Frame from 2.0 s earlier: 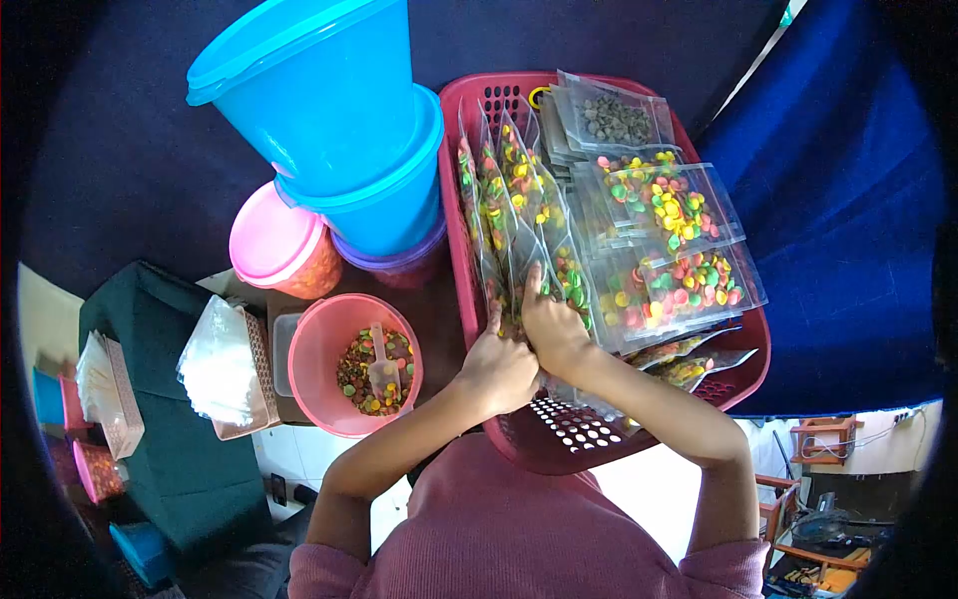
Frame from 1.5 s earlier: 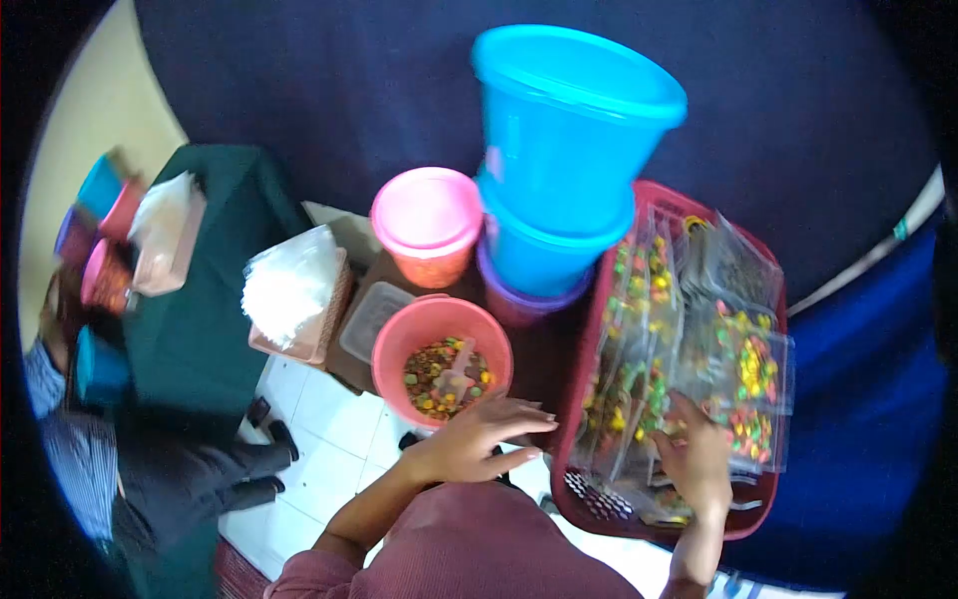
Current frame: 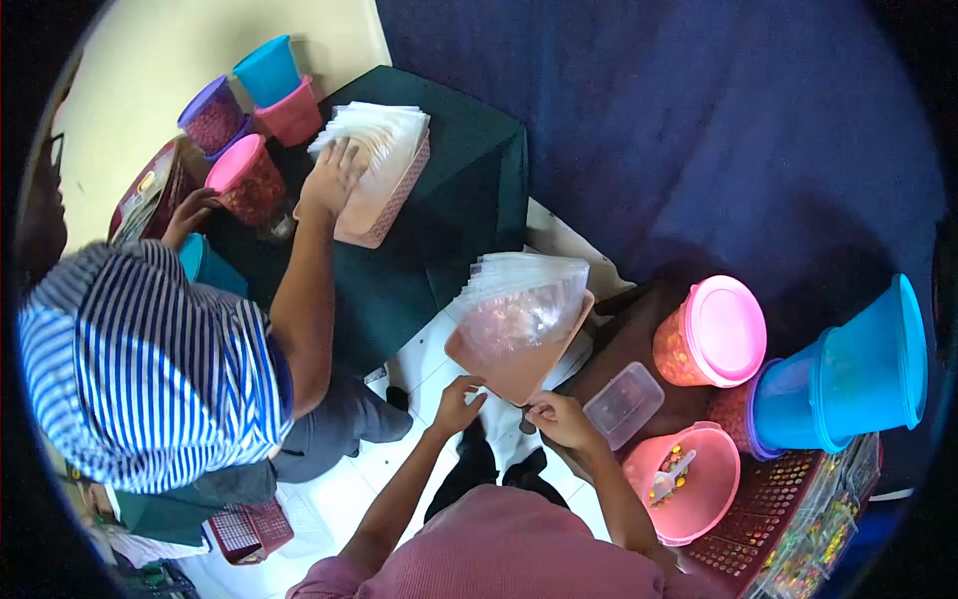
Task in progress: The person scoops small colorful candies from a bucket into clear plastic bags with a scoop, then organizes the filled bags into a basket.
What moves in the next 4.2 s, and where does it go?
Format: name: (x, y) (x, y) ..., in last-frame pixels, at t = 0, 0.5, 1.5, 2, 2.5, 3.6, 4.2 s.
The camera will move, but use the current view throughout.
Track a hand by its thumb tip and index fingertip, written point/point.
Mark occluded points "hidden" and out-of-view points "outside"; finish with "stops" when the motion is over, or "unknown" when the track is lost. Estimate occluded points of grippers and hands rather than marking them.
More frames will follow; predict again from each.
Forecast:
clear plastic zip bag: hidden hidden (507, 355) (528, 334) (559, 357) (552, 380) (650, 450)
left hand: (485, 398)/(483, 381) (485, 348)/(483, 315) (496, 339)/(497, 315) (529, 353)/(538, 305) (544, 381)/(568, 348) (526, 374)/(544, 371) (610, 447)/(641, 437)
right hand: (531, 417)/(533, 404) (525, 370)/(536, 368) (524, 370)/(536, 365) (539, 356)/(541, 358) (551, 370)/(545, 368) (543, 374)/(529, 375) (626, 453)/(616, 458)

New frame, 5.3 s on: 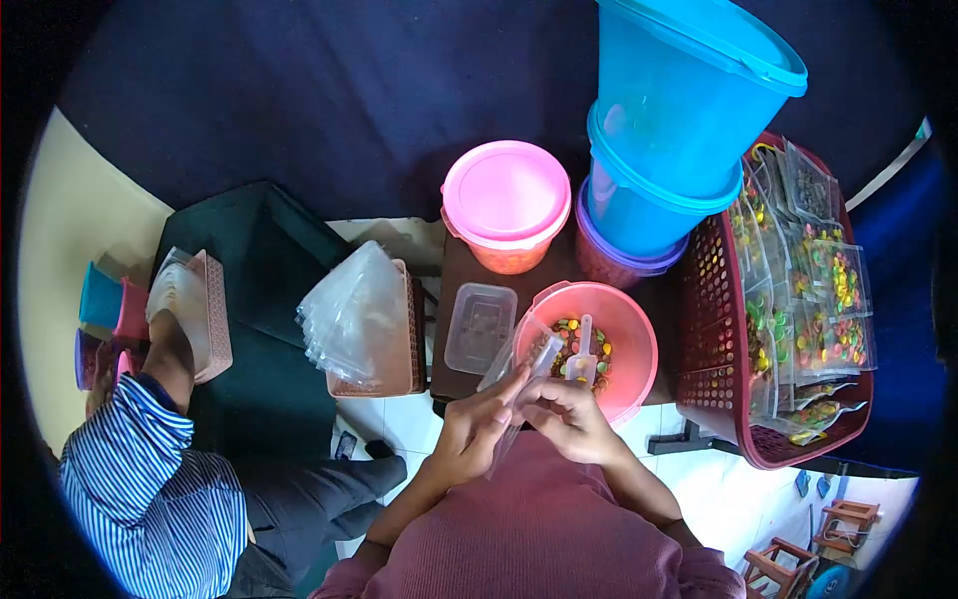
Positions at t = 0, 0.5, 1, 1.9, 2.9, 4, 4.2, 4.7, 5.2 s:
clear plastic zip bag: (521, 374) (559, 315) (580, 313) (594, 366) (570, 377) (485, 402) (481, 411) (472, 403) (472, 404)
small translucent plastic scoop: (582, 359) (582, 359) (582, 359) (582, 359) (582, 359) (578, 368) (580, 370) (575, 332) (592, 339)
left hand: (511, 410)/(520, 369) (539, 408)/(546, 376) (576, 405)/(581, 398) (549, 445)/(556, 310) (508, 395)/(449, 294) (504, 448)/(453, 348) (496, 456)/(455, 360) (486, 445)/(445, 354) (485, 448)/(443, 358)
right hand: (524, 415)/(519, 411) (545, 412)/(553, 401) (576, 395)/(578, 351) (669, 373)/(645, 331) (641, 381)/(617, 354) (570, 344)/(565, 337) (565, 339)/(562, 334) (578, 336)/(570, 320) (598, 333)/(598, 335)

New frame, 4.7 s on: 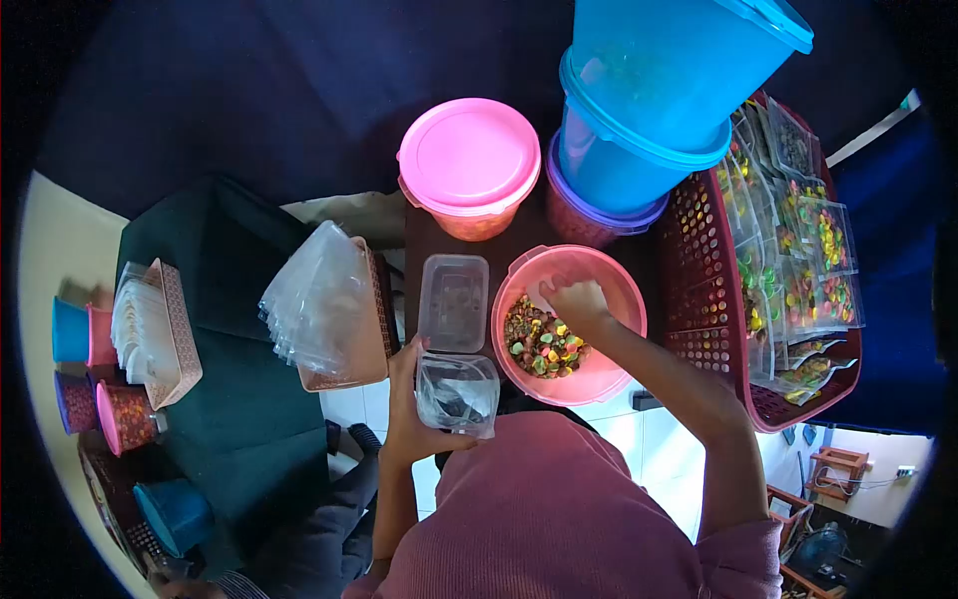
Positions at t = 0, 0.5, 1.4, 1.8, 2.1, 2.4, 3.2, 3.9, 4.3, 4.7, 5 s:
small translucent plastic scoop: (557, 299) (573, 304) (581, 335) (542, 331) (533, 337) (543, 354) (560, 340) (554, 341) (539, 340) (539, 346) (553, 347)
right hand: (560, 304)/(549, 288) (580, 298)/(579, 300) (587, 326)/(582, 320) (563, 339)/(559, 322) (552, 340)/(543, 325) (557, 353)/(548, 342) (569, 345)/(559, 341) (568, 355)/(554, 342) (555, 350)/(539, 339) (553, 355)/(542, 344) (558, 359)/(550, 349)

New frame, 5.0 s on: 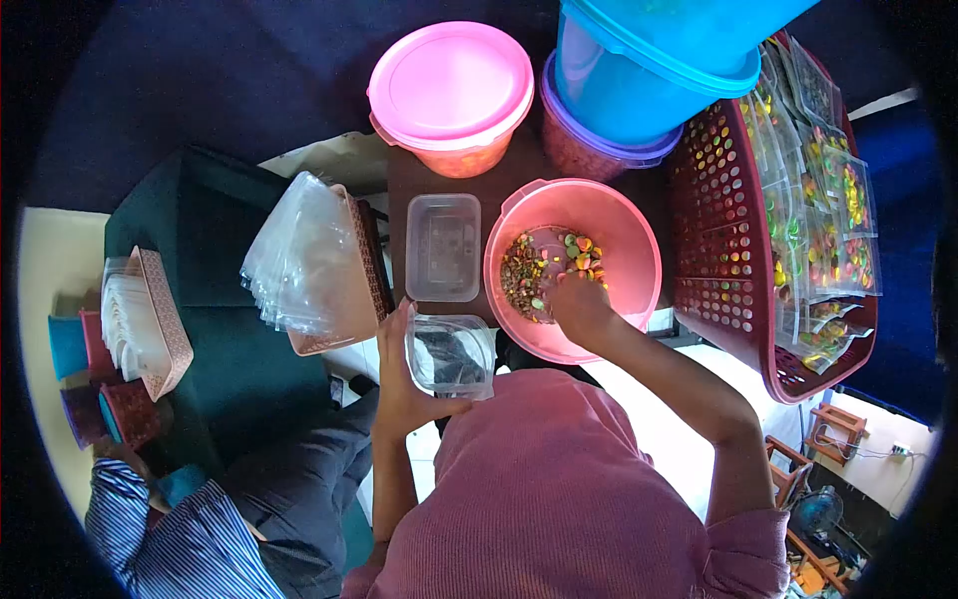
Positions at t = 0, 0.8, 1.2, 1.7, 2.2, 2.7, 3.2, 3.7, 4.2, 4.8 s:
small translucent plastic scoop: (555, 295) (550, 298) (533, 302) (555, 290) (561, 275) (575, 250) (543, 247) (572, 241) stops
right hand: (562, 308)/(553, 296) (562, 305)/(553, 298) (541, 309)/(538, 309) (570, 296)/(553, 289) (567, 279)/(561, 276) (594, 254)/(574, 246) (559, 247)/(550, 247) (585, 239)/(580, 238) (594, 242)/(577, 232) (592, 244)/(586, 240)

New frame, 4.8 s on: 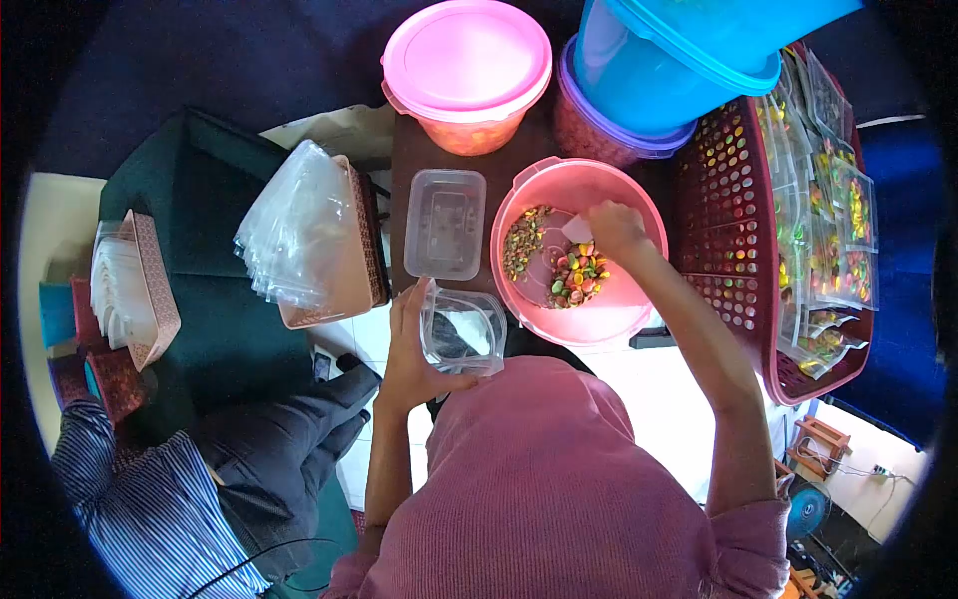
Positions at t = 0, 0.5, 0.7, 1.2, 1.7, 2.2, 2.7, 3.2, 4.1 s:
clear plastic zip bag: (463, 329) (477, 338) (483, 334) (487, 330) (509, 322) (536, 304) (536, 293) (514, 333) (500, 344)
small translucent plastic scoop: (578, 229) (589, 244) (584, 247) (564, 260) (575, 265) (608, 251) (560, 300) (580, 237) (574, 271)
left hand: (475, 377)/(424, 280) (483, 381)/(439, 282) (487, 381)/(446, 280) (492, 375)/(449, 273) (509, 370)/(481, 259) (535, 357)/(509, 242) (552, 341)/(521, 234) (512, 373)/(492, 272) (500, 390)/(473, 292)
right hand: (598, 231)/(592, 227) (603, 241)/(608, 235) (592, 239)/(598, 234) (568, 245)/(572, 244) (606, 267)/(597, 264) (632, 229)/(625, 228) (592, 305)/(590, 292) (601, 235)/(597, 230) (571, 249)/(567, 247)

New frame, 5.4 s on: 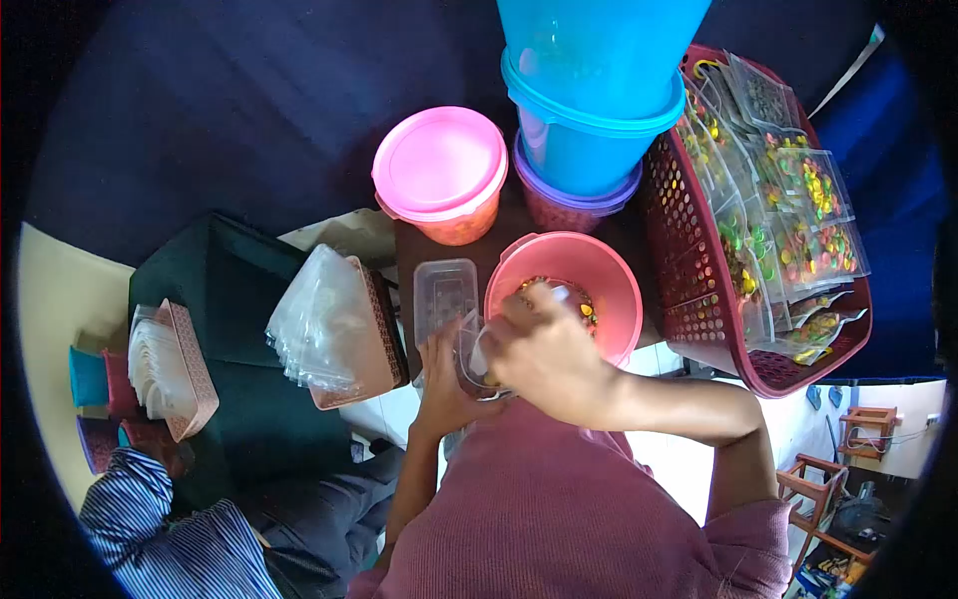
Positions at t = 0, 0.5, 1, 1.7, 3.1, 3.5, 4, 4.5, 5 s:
clear plastic zip bag: (482, 364) (470, 378) (458, 387) (466, 389) (486, 358) (491, 358) (468, 379) (475, 375) (479, 374)
small translucent plastic scoop: (485, 350) (554, 309) (538, 327) (565, 344) (487, 338) (566, 294) (541, 337) (561, 347) (554, 337)
left hand: (506, 398)/(462, 320) (485, 421)/(436, 342) (479, 425)/(427, 355) (485, 429)/(434, 357) (508, 393)/(464, 310) (499, 398)/(462, 316) (484, 418)/(438, 343) (490, 416)/(444, 341) (490, 417)/(451, 336)
right hand: (514, 356)/(510, 344) (553, 290)/(550, 289) (534, 303)/(532, 305) (549, 316)/(552, 317) (519, 338)/(516, 331) (591, 283)/(587, 279) (537, 313)/(537, 314) (546, 329)/(548, 325) (565, 316)/(555, 308)

